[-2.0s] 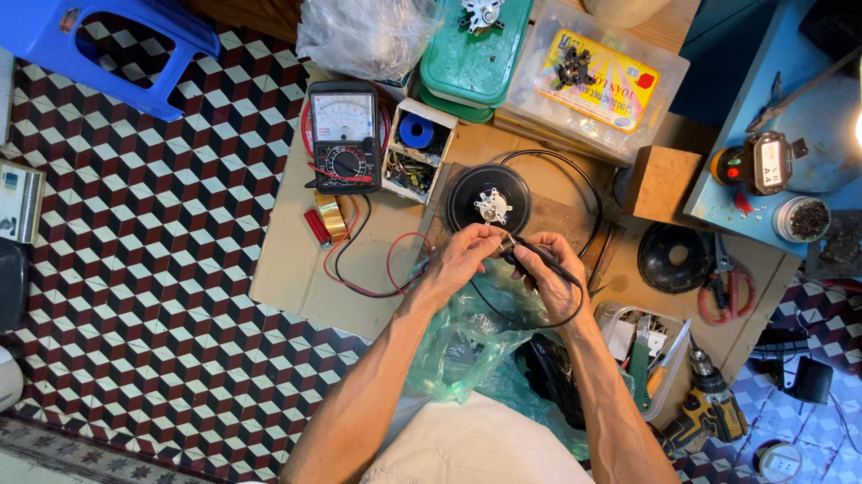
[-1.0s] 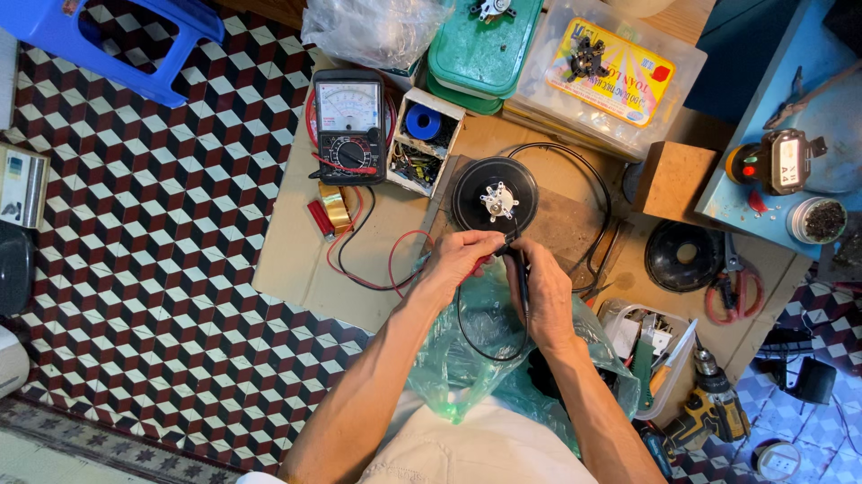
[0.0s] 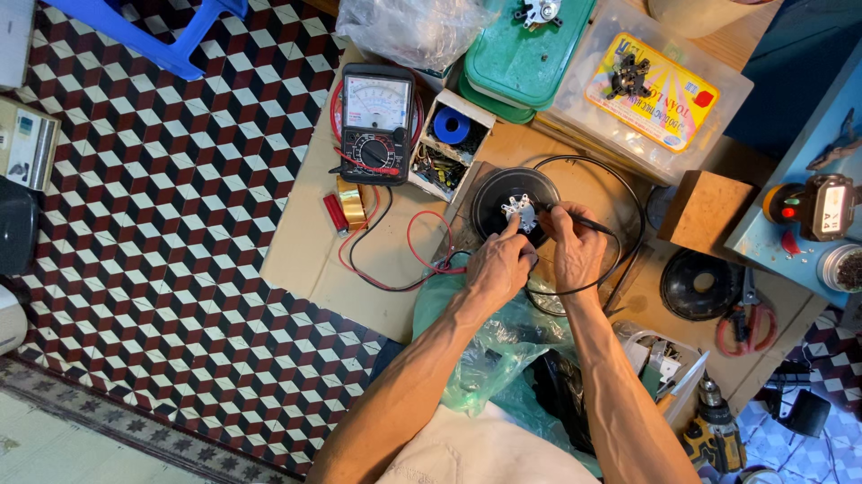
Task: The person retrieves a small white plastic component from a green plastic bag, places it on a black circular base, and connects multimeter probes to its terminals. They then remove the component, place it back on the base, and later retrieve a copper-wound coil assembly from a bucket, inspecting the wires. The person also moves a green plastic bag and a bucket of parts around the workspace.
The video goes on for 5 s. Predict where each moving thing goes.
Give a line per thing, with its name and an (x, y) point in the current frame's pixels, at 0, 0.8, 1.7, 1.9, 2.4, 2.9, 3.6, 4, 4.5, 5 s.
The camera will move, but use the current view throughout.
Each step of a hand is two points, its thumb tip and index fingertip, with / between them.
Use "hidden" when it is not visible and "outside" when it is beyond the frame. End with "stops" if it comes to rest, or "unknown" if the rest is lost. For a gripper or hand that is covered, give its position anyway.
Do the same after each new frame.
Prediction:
red multimeter probe: (465, 270) (467, 269) (471, 263) (471, 262) (470, 264) (475, 264) (473, 265) (473, 266) (464, 272) (498, 270)
black multimeter probe: (571, 216) (572, 212) (533, 214) (533, 213) (532, 213) (538, 208) (533, 211) (532, 210) (569, 259) (562, 266)
left hand: (530, 258)/(526, 255) (529, 258)/(525, 254) (520, 252)/(520, 226) (519, 255)/(519, 228) (518, 255)/(520, 230) (525, 260)/(523, 231) (520, 255)/(522, 244) (523, 262)/(522, 249) (534, 253)/(528, 252) (516, 246)/(517, 242)
right hand: (561, 208)/(556, 208) (557, 204)/(555, 203) (519, 216)/(520, 206) (519, 214)/(520, 203) (517, 214)/(519, 204) (521, 212)/(521, 205) (516, 213)/(517, 205) (515, 212)/(516, 204) (553, 256)/(558, 240) (538, 261)/(544, 245)

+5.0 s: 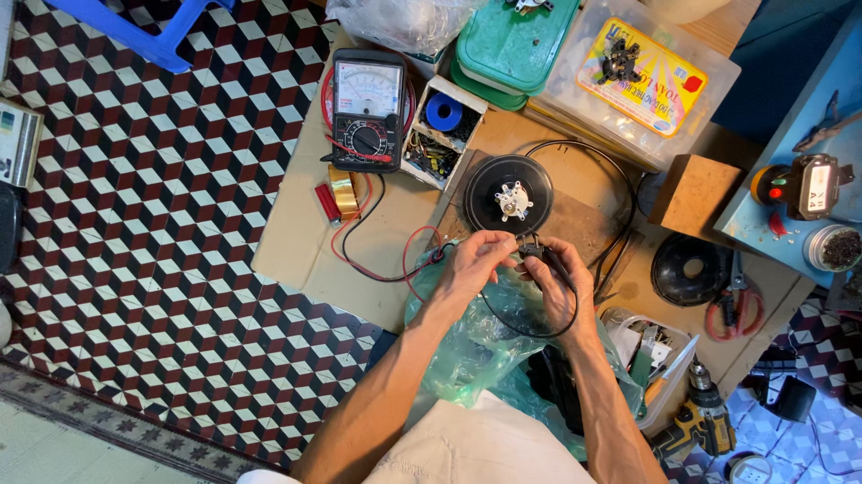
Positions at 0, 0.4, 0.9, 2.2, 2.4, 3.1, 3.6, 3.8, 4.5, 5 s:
white plastic kettle connector: (513, 202) (513, 202) (515, 203) (511, 189) (512, 191) (507, 199) (517, 205) (518, 203) (518, 242) (515, 251)
red multimeter probe: (490, 268) (490, 270) (453, 272) (472, 255) (473, 256) hidden hidden hidden (376, 208) (376, 208)
black multimeter probe: (555, 263) (547, 261) (587, 255) (527, 203) (526, 204) (551, 221) (540, 204) (543, 208) (555, 270) (563, 280)
black power cord with plug: (529, 251) (524, 254) (529, 252) hidden hidden (477, 269) (456, 249) (447, 237) (442, 232) (442, 232)
left hand: (509, 243)/(510, 240) (509, 248)/(511, 245) (521, 243)/(517, 238) (530, 245)/(526, 238) (529, 245)/(523, 225) (469, 265)/(463, 260) (447, 238)/(438, 235) (447, 240)/(435, 218) (520, 267)/(508, 220) (520, 274)/(510, 225)
right hand: (531, 259)/(537, 243) (524, 263)/(527, 246) (572, 246)/(577, 229) (508, 203)/(512, 195) (507, 203)/(512, 195) (523, 233)/(543, 214) (509, 222)/(532, 194) (510, 221)/(535, 197) (537, 254)/(532, 237) (547, 261)/(530, 256)

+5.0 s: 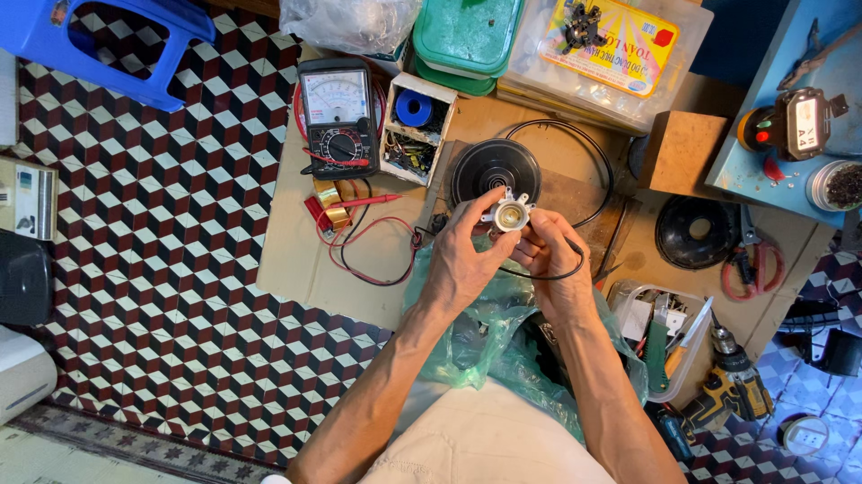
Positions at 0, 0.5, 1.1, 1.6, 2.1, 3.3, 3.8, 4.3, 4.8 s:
white plastic kettle connector: (509, 215) (494, 206) (356, 218) (291, 253) (258, 209) (389, 173) (393, 171) (396, 174) (394, 180)
red multimeter probe: (369, 200) (369, 200) (369, 200) (369, 200) (383, 161) (399, 263) (385, 252) stops
black multimeter probe: (563, 238) (553, 244) (572, 234) (424, 164) (392, 173) (419, 228) (414, 211) (407, 207) (401, 210)
left hand: (515, 237)/(499, 189) (493, 222)/(502, 211) (360, 231)/(357, 209) (295, 263)/(290, 245) (254, 222)/(262, 207) (398, 203)/(398, 164) (400, 198)/(394, 155) (399, 201)/(396, 160) (396, 204)/(392, 161)
right hand: (544, 221)/(528, 219) (534, 226)/(520, 222) (602, 236)/(570, 235) (426, 178)/(420, 169) (396, 161)/(394, 173) (410, 243)/(401, 242) (419, 235)/(423, 201) (410, 226)/(417, 191) (404, 226)/(408, 192)

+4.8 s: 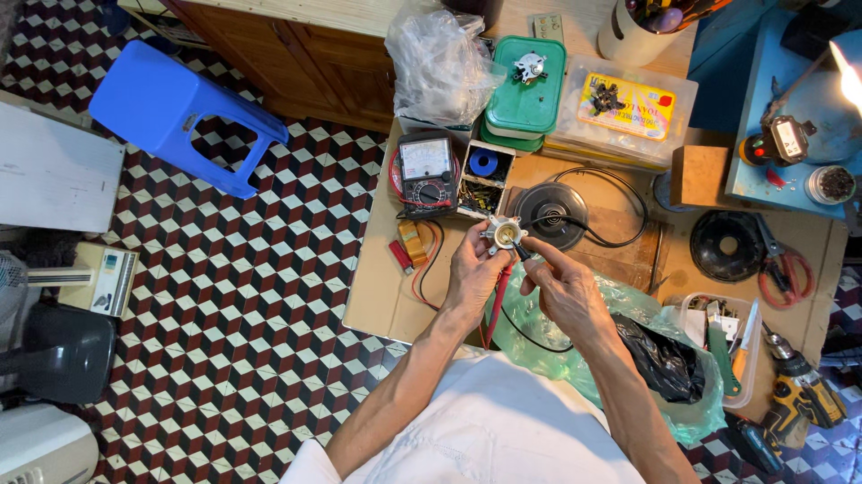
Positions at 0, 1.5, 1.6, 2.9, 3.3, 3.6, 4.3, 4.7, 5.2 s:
white plastic kettle connector: (505, 234) (442, 257) (446, 266) (452, 257) stops
black round kettle base: (551, 216) (551, 216) (551, 216) (551, 216) (575, 200) (639, 190) (693, 169) (687, 171) (684, 176)
red multimeter probe: (500, 296) hidden hidden (534, 232) stops
left hand: (510, 252)/(499, 222) (451, 276)/(440, 272) (452, 275)/(437, 269) (522, 217)/(507, 216) (566, 192)/(538, 176) (625, 179)/(591, 160) (681, 159)/(670, 157) (685, 161)/(668, 162) (680, 164)/(661, 165)
right hand: (531, 263)/(523, 240) outside unknown

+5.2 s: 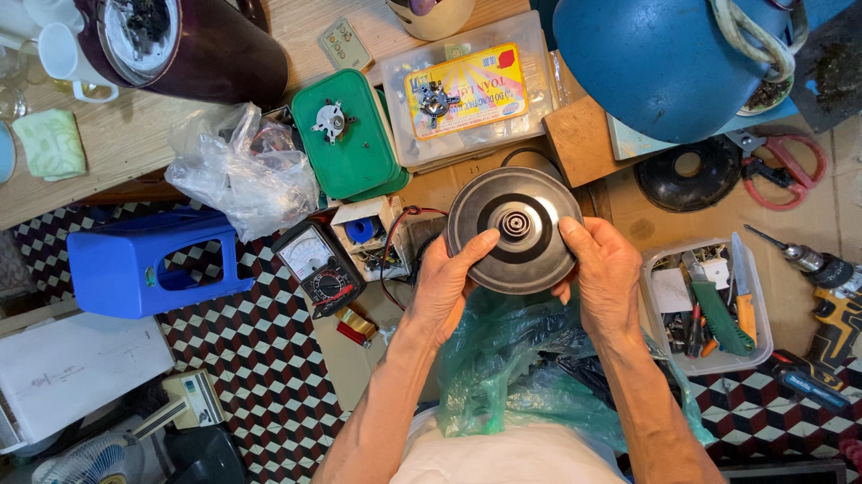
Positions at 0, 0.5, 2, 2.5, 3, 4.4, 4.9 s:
black round kettle base: (515, 230) (508, 237) (467, 336) (468, 327) (429, 310) (423, 322) (419, 320)
left hand: (489, 235)/(492, 218) (484, 248)/(485, 223) (426, 348)/(440, 331) (408, 354)/(399, 330) (405, 340)/(384, 313) (415, 343)/(384, 309) (417, 347)/(384, 306)
right hand: (570, 224)/(557, 230) (558, 238)/(549, 233) (487, 297)/(477, 302) (478, 301)/(484, 290) (448, 311)/(452, 287) (459, 302)/(457, 286) (454, 309)/(453, 286)

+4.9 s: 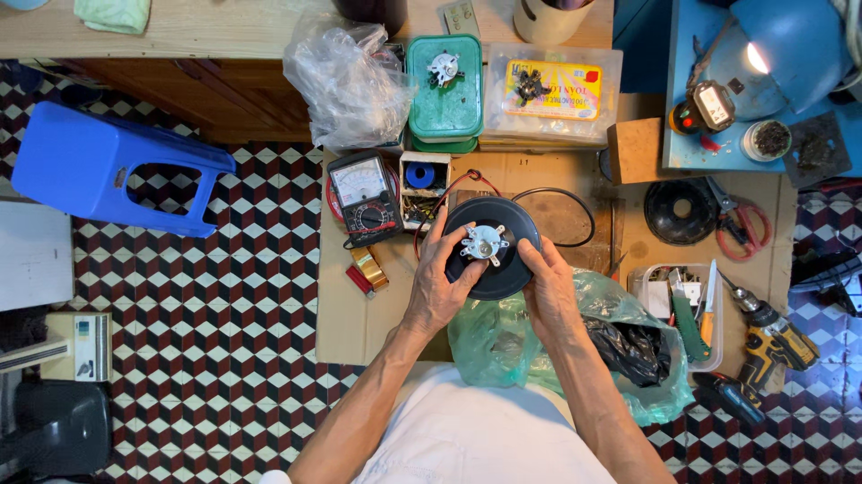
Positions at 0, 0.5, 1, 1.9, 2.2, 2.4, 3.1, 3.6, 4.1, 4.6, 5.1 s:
white plastic kettle connector: (485, 243) (471, 246) (420, 294) (466, 388) (471, 459) (442, 422) outside outside hidden hidden hidden
black round kettle base: (490, 247) (472, 247) (422, 288) (454, 382) outside outside outside outside outside outside outside
black power cord with plug: hidden hidden (507, 221) (561, 284) (553, 282) (535, 197) hidden hidden hidden hidden hidden
green plastic bag: (572, 346) (572, 346) (572, 346) (572, 346) (572, 346) (572, 346) (572, 346) (572, 346) (542, 276) (566, 295) (568, 326)
left hand: (487, 268)/(465, 223) (460, 246)/(460, 222) (412, 298)/(407, 273) (469, 386)/(456, 279) (462, 422)/(467, 321) (438, 368)/(437, 280) outside outside outside (487, 311)/(478, 244) (537, 303)/(524, 297)
right hand: (527, 244)/(518, 230) (540, 237)/(523, 236) (507, 219)/(518, 205) (555, 300)/(546, 276) (523, 285)/(515, 263) (530, 257)/(526, 204) (573, 273)/(566, 263) (582, 259)/(575, 252) (631, 299)/(631, 288) (635, 331)/(684, 328) (557, 365)/(590, 330)

